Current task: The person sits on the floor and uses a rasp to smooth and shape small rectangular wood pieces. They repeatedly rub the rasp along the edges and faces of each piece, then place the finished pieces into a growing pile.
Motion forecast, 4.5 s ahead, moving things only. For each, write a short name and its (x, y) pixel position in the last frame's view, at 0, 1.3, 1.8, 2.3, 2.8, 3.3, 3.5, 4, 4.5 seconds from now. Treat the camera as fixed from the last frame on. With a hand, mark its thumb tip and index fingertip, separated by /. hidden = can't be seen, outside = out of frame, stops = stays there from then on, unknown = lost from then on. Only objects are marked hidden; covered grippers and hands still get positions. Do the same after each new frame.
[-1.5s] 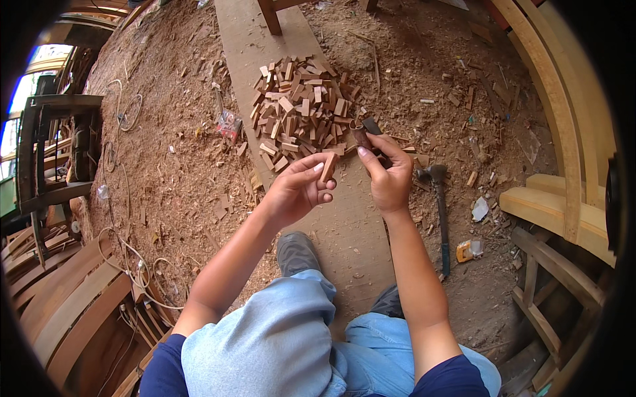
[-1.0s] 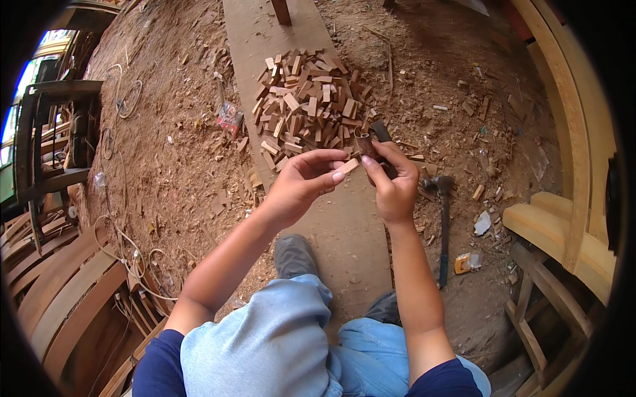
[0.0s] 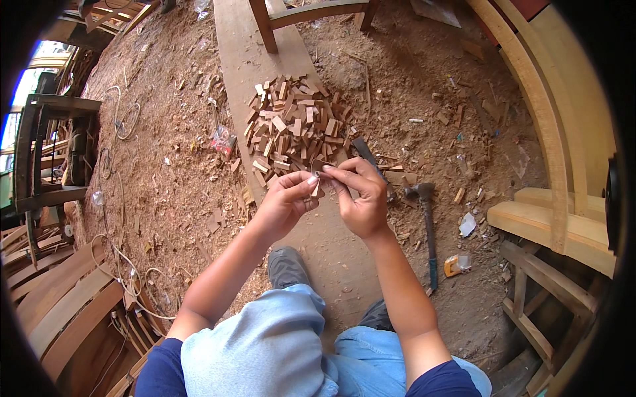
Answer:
small rectangular wood piece: (315, 186) (259, 153) (227, 148) (150, 137) hidden (202, 32) (226, 37) (234, 100) (229, 104)
dark brown sandpaper roll (rasp): (322, 170) (542, 89) (535, 88) (526, 82) (529, 80) (531, 73) (435, 33) (266, 94) (242, 112)
left hand: (311, 177)/(315, 177) (257, 151)/(258, 155) (90, 204)/(94, 209) (56, 354)/(63, 347) unknown
right hand: (332, 182)/(323, 170) (544, 103)/(548, 104) (537, 101)/(539, 102) (531, 99)/(534, 101) (534, 95)/(536, 95) (526, 81)/(525, 85) (432, 52)/(435, 49) (266, 122)/(248, 96) (249, 138)/(214, 99)

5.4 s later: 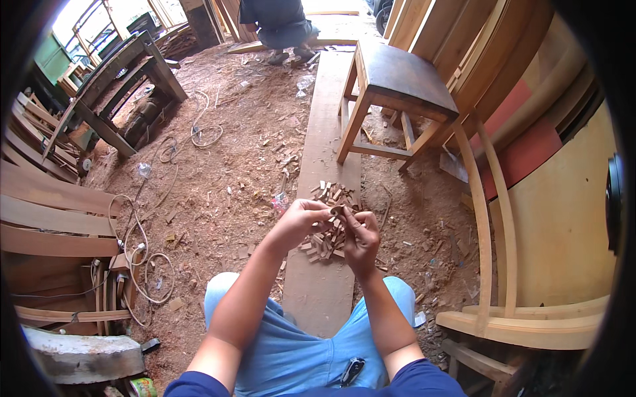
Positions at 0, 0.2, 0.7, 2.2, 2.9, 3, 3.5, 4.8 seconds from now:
dark brown sandpaper roll (rasp): (340, 214) (333, 210) (332, 213) (337, 206) (329, 211) (336, 206) (327, 211) (356, 203)

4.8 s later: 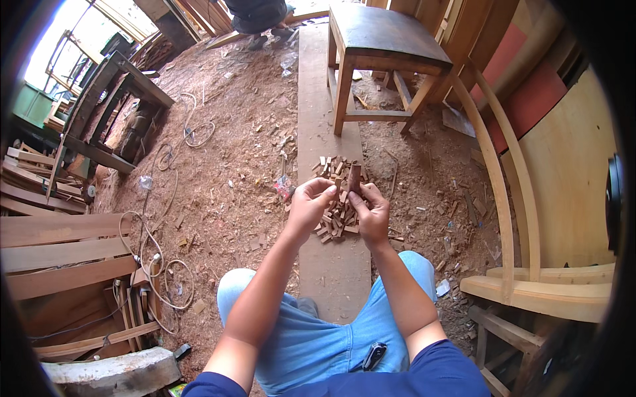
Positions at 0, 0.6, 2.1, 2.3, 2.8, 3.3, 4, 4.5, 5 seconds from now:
dark brown sandpaper roll (rasp): (355, 180) (352, 182) (342, 185) (341, 187) (343, 185) (346, 186) (345, 187) (344, 189) (338, 185)
left hand: (335, 186)/(337, 186) (338, 192)/(338, 182) (329, 198)/(332, 190) (327, 196)/(329, 189) (330, 198)/(331, 190) (332, 198)/(334, 190) (332, 199)/(334, 192) (331, 200)/(333, 192) (324, 199)/(326, 192)
right hand: (351, 194)/(347, 184) (350, 195)/(346, 185) (341, 199)/(336, 191) (342, 200)/(336, 193) (343, 200)/(337, 193) (346, 200)/(339, 193) (345, 201)/(339, 194) (345, 202)/(339, 195) (340, 200)/(333, 194)

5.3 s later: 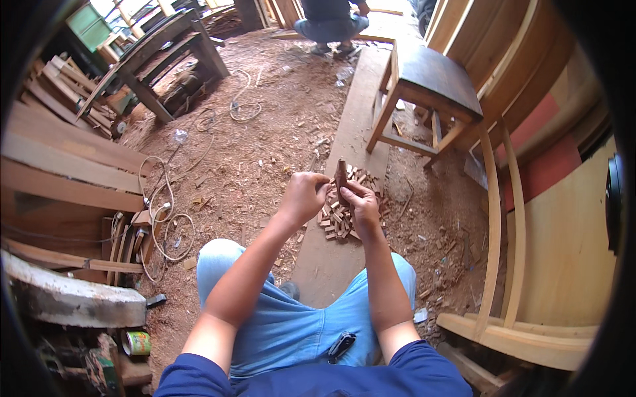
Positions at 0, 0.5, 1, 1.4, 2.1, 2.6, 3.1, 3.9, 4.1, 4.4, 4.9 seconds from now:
small rectangular wood piece: (331, 182) (316, 185) (297, 179) (297, 187) (310, 190) (308, 189) (306, 189) (306, 187) (309, 188) stops
dark brown sandpaper roll (rasp): (342, 179) (339, 180) (311, 184) (319, 193) (321, 197) (319, 194) (316, 195) (316, 193) (317, 194) (318, 194) (323, 193)
left hand: (326, 185)/(328, 179) (311, 187)/(316, 186) (297, 180)/(303, 167) (296, 182)/(293, 179) (306, 190)/(304, 190) (305, 190)/(304, 190) (302, 188)/(301, 190) (303, 186)/(302, 188) (303, 187)/(302, 188) (305, 187)/(304, 188) (308, 188)/(307, 188)
right hand: (341, 188)/(335, 181) (338, 187)/(333, 179) (312, 191)/(306, 185) (317, 204)/(314, 196) (318, 206)/(314, 196) (314, 204)/(311, 197) (313, 205)/(309, 195) (313, 204)/(309, 198) (313, 204)/(309, 198) (316, 204)/(311, 196) (319, 204)/(315, 196)

